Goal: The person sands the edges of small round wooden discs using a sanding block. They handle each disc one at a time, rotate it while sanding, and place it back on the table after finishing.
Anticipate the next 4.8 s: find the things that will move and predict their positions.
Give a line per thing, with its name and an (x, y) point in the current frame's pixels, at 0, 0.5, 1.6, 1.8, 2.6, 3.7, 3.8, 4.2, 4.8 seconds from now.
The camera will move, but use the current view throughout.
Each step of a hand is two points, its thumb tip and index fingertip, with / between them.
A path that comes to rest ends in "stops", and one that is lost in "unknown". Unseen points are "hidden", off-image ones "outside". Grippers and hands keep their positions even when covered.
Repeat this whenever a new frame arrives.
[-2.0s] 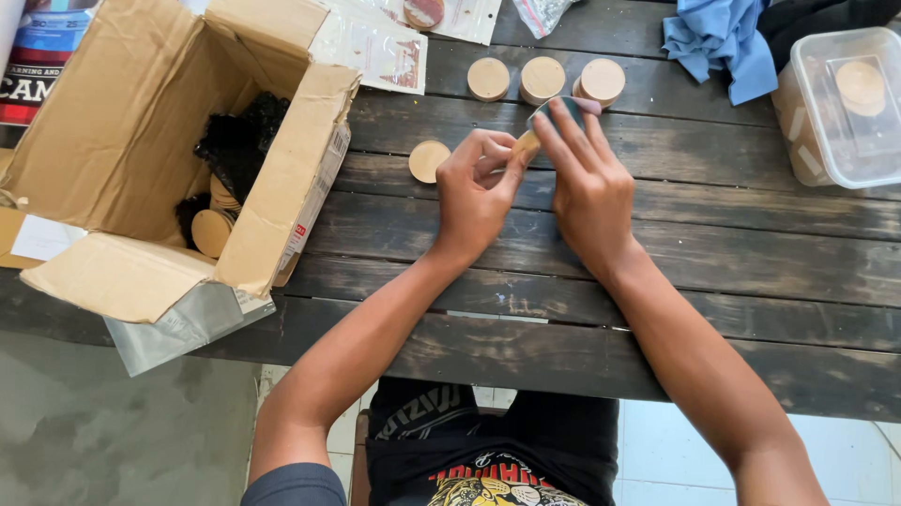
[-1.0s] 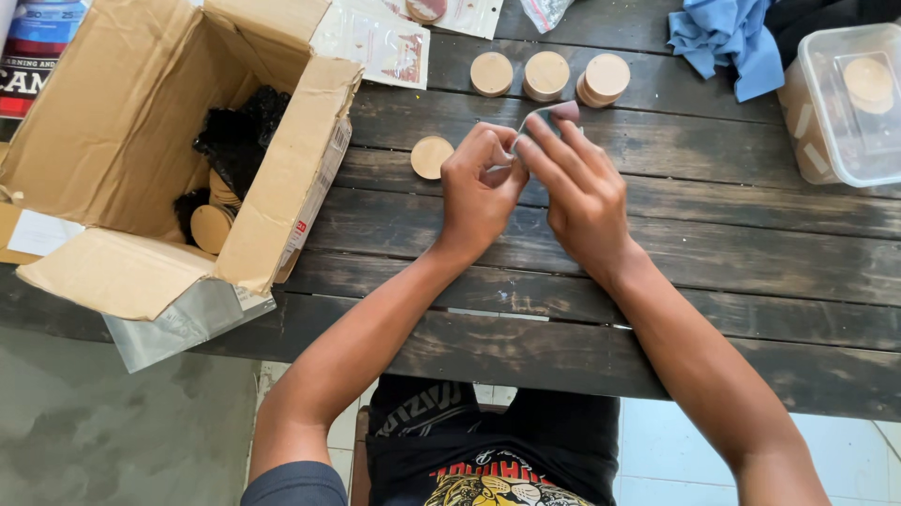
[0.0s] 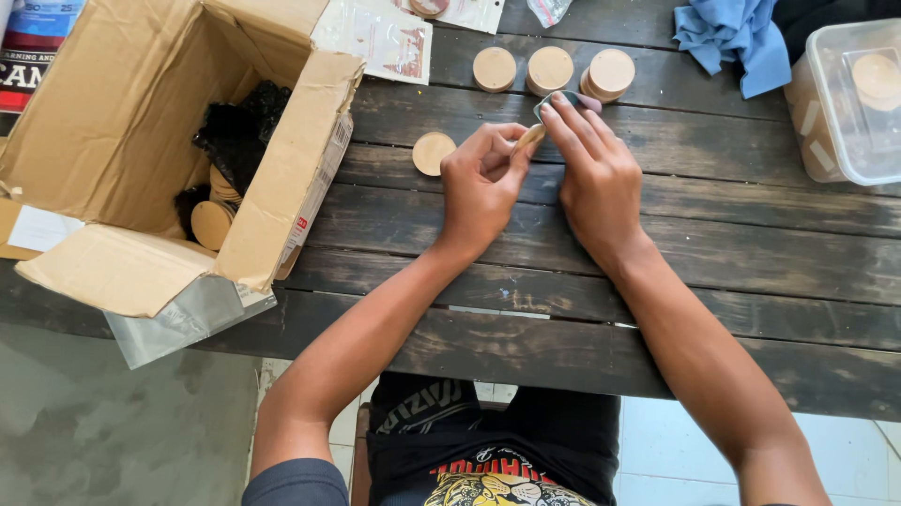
round wooden disc: (528, 138) (525, 144) (529, 139) (529, 138) (525, 135) (525, 140) (526, 137) (517, 128) (510, 154)
folded blue and maroon sandpaper: (566, 107) (563, 109) (571, 107) (554, 119) (582, 100) (577, 109) (598, 97) (601, 89) (619, 85)
left hand: (528, 145)/(519, 157) (526, 147)/(518, 158) (534, 143)/(527, 150) (523, 145)/(513, 154) (529, 140)/(509, 147) (525, 140)/(504, 140) (526, 139)/(503, 140) (522, 135)/(502, 114) (546, 163)/(532, 115)
right hand: (565, 137)/(535, 111) (560, 146)/(530, 119) (575, 143)/(547, 110) (553, 153)/(521, 129) (594, 136)/(566, 100) (575, 139)/(543, 118) (592, 128)/(559, 106) (617, 125)/(586, 94) (627, 124)/(599, 88)

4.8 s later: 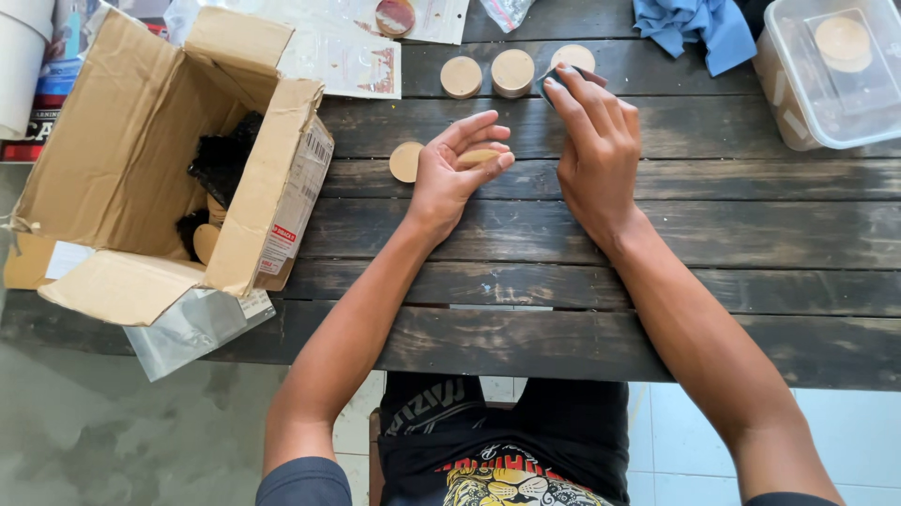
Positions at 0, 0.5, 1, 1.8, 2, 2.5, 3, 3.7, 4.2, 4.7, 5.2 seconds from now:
round wooden disc: (479, 156) (474, 146) (472, 141) (475, 149) (470, 143) (461, 74) stops
folded blue and maroon sandpaper: (567, 80) (571, 81) (566, 82) (562, 87) (559, 89) (562, 90) (557, 93) (552, 93) stops
left hand: (512, 161)/(497, 117) (496, 145)/(473, 133) (469, 128)/(480, 122) (507, 169)/(485, 120) (497, 160)/(482, 107) (478, 93)/(474, 49) (470, 105)/(482, 60) (475, 92)/(486, 68) (464, 91)/(481, 46) (470, 103)/(482, 38) (467, 93)/(487, 63)

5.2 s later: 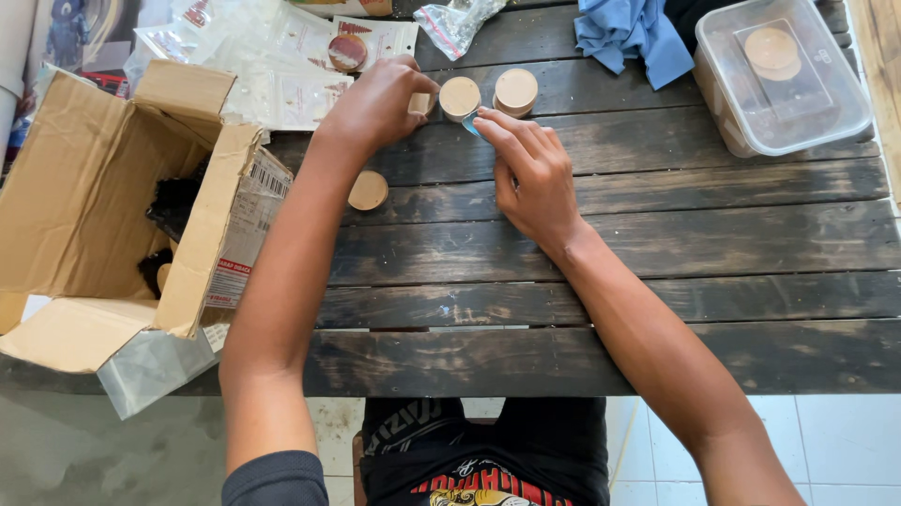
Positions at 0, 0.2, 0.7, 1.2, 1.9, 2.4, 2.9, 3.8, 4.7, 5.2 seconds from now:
round wooden disc: (367, 190) (367, 190) (367, 190) (367, 190) (363, 194) (410, 203) (436, 203) (438, 185) (431, 194) (432, 191)
folded blue and maroon sandpaper: (480, 121) (480, 121) (481, 122) (486, 119) (477, 133) (480, 131) (475, 135) (446, 161) (446, 165) (445, 171)
left hand: (421, 118)/(438, 89) (417, 113)/(437, 98) (418, 114)/(436, 97) (386, 196)/(390, 143) (380, 210)/(370, 157) (432, 217)/(420, 174) (439, 199)/(436, 167) (428, 187)/(433, 163) (425, 184)/(429, 177) (426, 190)/(426, 186)
right hand: (507, 147)/(477, 124) (507, 147)/(476, 124) (509, 149)/(477, 124) (506, 143)/(476, 120) (494, 151)/(464, 131) (496, 150)/(466, 129) (489, 154)/(461, 136) (457, 179)/(434, 167) (450, 183)/(429, 179) (449, 193)/(415, 185)

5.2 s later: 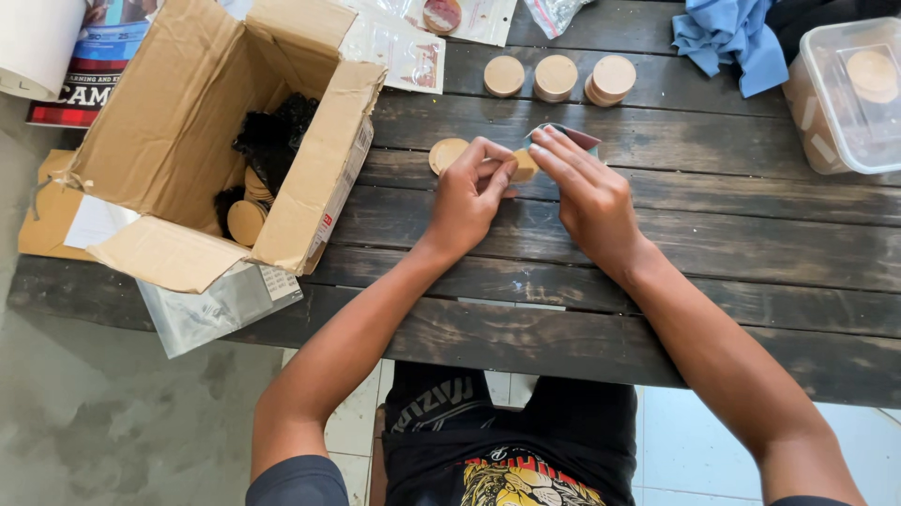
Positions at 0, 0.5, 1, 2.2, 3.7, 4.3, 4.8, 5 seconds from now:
folded blue and maroon sandpaper: (560, 142) (549, 151) (564, 133) (540, 154) (557, 133) (533, 156) (567, 125) (556, 138)
left hand: (513, 164)/(513, 160) (508, 171)/(506, 173) (517, 163)/(505, 170) (511, 170)/(511, 175) (518, 168)/(496, 176) (514, 173)/(497, 181) (512, 158)/(502, 141) (517, 163)/(506, 160)
right hand: (558, 165)/(526, 152) (547, 181)/(510, 164) (563, 153)/(533, 138) (537, 182)/(501, 166) (549, 159)/(519, 141) (529, 186)/(493, 168) (566, 146)/(535, 129) (548, 164)/(516, 153)

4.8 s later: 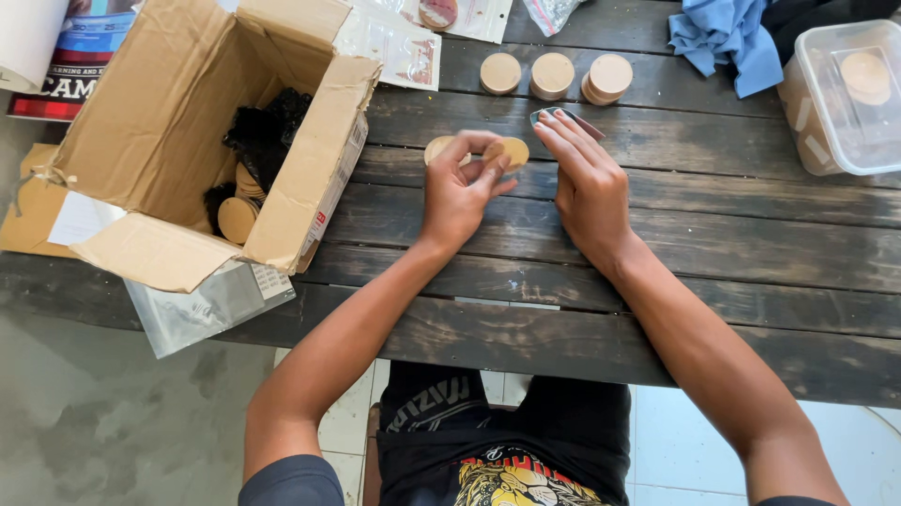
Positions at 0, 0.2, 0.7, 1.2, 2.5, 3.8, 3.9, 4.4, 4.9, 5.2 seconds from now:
folded blue and maroon sandpaper: (565, 124) (554, 136) (551, 133) (555, 132) (539, 141) (562, 122) (562, 123) (546, 138) (530, 146) (548, 134)
left hand: (509, 157)/(498, 139) (514, 161)/(503, 159) (511, 167)/(505, 168) (515, 171)/(501, 175) (508, 164)/(496, 172) (510, 157)/(505, 145) (513, 158)/(506, 148) (508, 165)/(495, 169) (507, 166)/(500, 169) (513, 169)/(503, 165)
right hand: (564, 145)/(532, 127) (545, 163)/(513, 152) (546, 156)/(514, 140) (549, 153)/(519, 136) (535, 167)/(501, 152) (562, 147)/(535, 125) (558, 148)/(530, 127) (537, 164)/(507, 147) (530, 170)/(498, 155) (548, 159)/(516, 139)

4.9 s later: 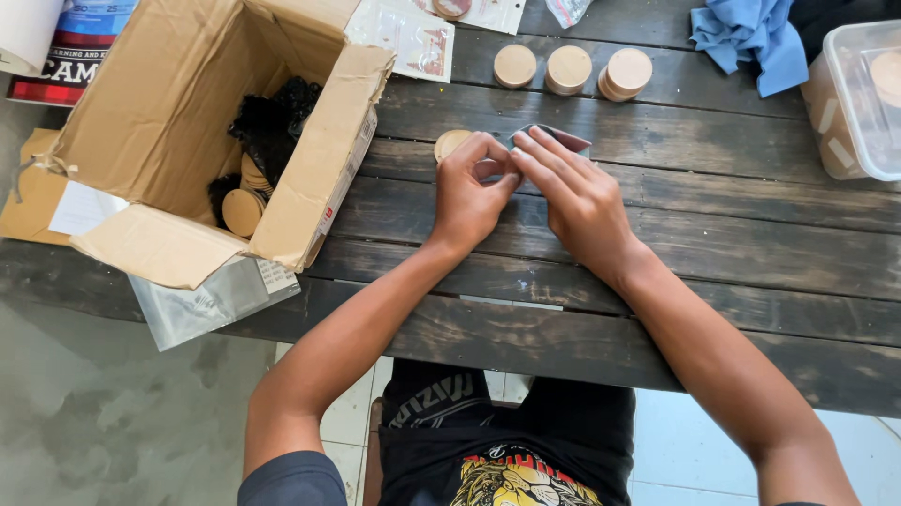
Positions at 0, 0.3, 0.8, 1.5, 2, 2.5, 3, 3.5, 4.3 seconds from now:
round wooden disc: (522, 158) (524, 157) (527, 158) (532, 132) (548, 154) (545, 145) (543, 137) (546, 145) (537, 161)
folded blue and maroon sandpaper: (548, 142) (566, 129) (570, 131) (584, 127) (587, 126) (591, 126) (600, 118) (601, 123) (585, 121)
left hand: (520, 161)/(513, 164) (526, 164)/(517, 160) (530, 161)/(524, 152) (527, 131)/(532, 131) (555, 159)/(557, 157) (555, 157)/(556, 158) (541, 138)/(540, 133) (550, 152)/(540, 143) (537, 148)/(541, 137)
right hand: (547, 166)/(514, 151) (564, 155)/(533, 135) (574, 150)/(547, 125) (581, 148)/(561, 124) (585, 154)/(557, 126) (585, 153)/(555, 132) (600, 146)/(568, 120) (602, 151)/(568, 130) (581, 151)/(545, 125)

